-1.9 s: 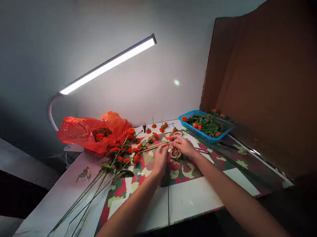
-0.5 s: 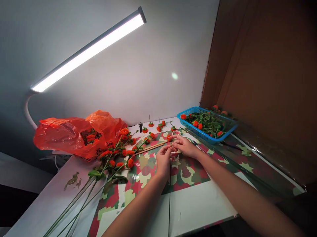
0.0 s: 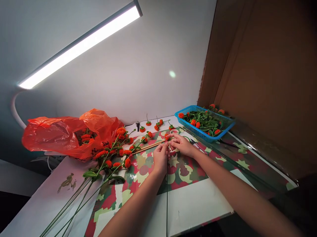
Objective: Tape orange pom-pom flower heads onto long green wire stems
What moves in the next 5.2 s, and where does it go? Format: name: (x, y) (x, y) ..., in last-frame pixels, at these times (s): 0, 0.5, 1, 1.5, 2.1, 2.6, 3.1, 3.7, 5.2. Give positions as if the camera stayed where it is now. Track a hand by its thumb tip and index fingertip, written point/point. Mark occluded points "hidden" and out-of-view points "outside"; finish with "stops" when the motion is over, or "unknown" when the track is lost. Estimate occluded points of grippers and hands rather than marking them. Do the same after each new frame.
long green wire stem: (167, 190) (165, 190) (166, 189) (167, 189) (169, 189) (176, 190) (176, 191) (181, 192) (179, 191)
green floral tape roll: (173, 149) (173, 149) (176, 150) (177, 149) (178, 150) (178, 150) (179, 150) stops
left hand: (169, 142)/(169, 148) (171, 143)/(171, 148) (175, 147)/(174, 150) (175, 145)/(175, 148) (173, 146)/(176, 149) (177, 148)/(175, 153) (177, 148)/(177, 151) (176, 148)/(178, 152) (176, 152)/(178, 154)
right hand: (169, 142)/(167, 138) (169, 144)/(168, 144) (170, 143)/(170, 145) (170, 141)/(172, 144) (170, 141)/(172, 143) (170, 141)/(172, 144) (171, 141)/(172, 144) (171, 143)/(172, 145) (171, 146)/(173, 149)

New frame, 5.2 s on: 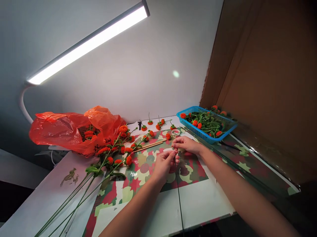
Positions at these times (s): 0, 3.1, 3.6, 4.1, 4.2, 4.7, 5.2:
long green wire stem: (178, 190) (176, 179) (176, 179) (177, 179) (177, 179) (179, 183) (178, 192)
small green bud sprig: hidden hidden hidden hidden hidden (175, 134) (173, 143)
left hand: (177, 151)/(178, 153) (213, 116)/(210, 116) (212, 127)/(213, 124) (214, 121)/(211, 123) (210, 121)/(208, 122) (179, 126)/(177, 127) (175, 149)/(172, 150)
right hand: (172, 145)/(173, 148) (172, 145)/(170, 141) unknown

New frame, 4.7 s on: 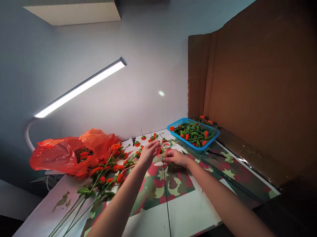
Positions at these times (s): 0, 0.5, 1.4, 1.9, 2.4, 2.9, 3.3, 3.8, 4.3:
long green wire stem: (166, 197) (166, 207) (166, 209) (166, 208) (168, 207) (164, 205) (167, 203) (164, 203) (162, 201)
green floral tape roll: hidden (169, 171) (169, 179) (171, 182) stops
small green bud sprig: (161, 148) (161, 157) (160, 158) (159, 158) (159, 158) (157, 157) (156, 157) (153, 159) (157, 156)
left hand: (164, 141)/(164, 141) (162, 163)/(161, 164) (164, 166)/(164, 165) (163, 166)/(164, 166) (164, 166)/(163, 166) (162, 165)/(162, 166) stops

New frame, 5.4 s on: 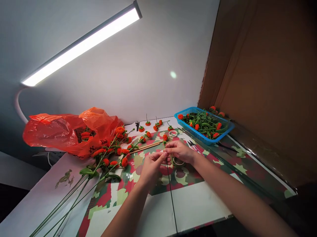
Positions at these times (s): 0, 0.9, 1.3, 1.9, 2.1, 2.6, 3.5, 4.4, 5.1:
left hand: (168, 153)/(169, 156) (168, 156)/(171, 157) (169, 156)/(170, 158) (167, 156)/(169, 157) (168, 156)/(169, 158) (168, 158)/(169, 158) (166, 157)/(167, 159) (159, 152)/(160, 140) (160, 155)/(158, 154)

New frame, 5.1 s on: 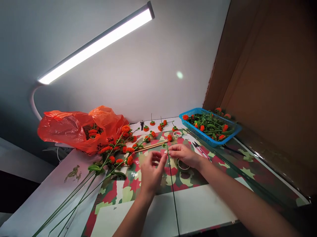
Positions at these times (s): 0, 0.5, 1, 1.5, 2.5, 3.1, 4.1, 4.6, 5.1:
long green wire stem: (173, 192) (169, 193) (173, 195) (171, 198) (174, 199) (171, 199) stops
left hand: (166, 155)/(164, 153) (168, 157)/(170, 158) (169, 159)/(172, 163) (171, 162)/(172, 165) (171, 161)/(172, 163) (168, 161)/(168, 164) stops
right hand: (168, 153)/(169, 156) (166, 155)/(167, 159) (168, 157)/(167, 158) (168, 156)/(168, 160) (168, 157)/(169, 159) (168, 159)/(168, 162) (165, 156)/(166, 161) stops

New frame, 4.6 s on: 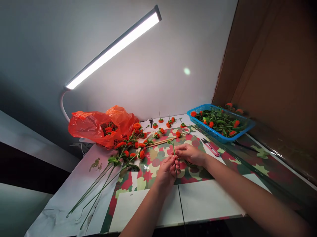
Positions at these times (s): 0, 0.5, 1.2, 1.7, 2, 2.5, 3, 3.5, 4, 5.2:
small green bud sprig: (170, 142) (172, 143) (176, 143) stops
orange pom-pom flower head: (178, 134) (178, 134) (178, 134) (165, 144) (168, 146) (165, 146) (166, 140) (169, 144) (168, 148) (167, 144)
left hand: (176, 156)/(176, 157) (178, 155)/(178, 158) (174, 139)/(174, 134) (167, 141)/(167, 147) (171, 145)/(173, 145) (171, 149)/(170, 148) (169, 147)/(167, 148) (173, 149)/(170, 151) (176, 154)/(174, 151) (174, 153)/(173, 151)

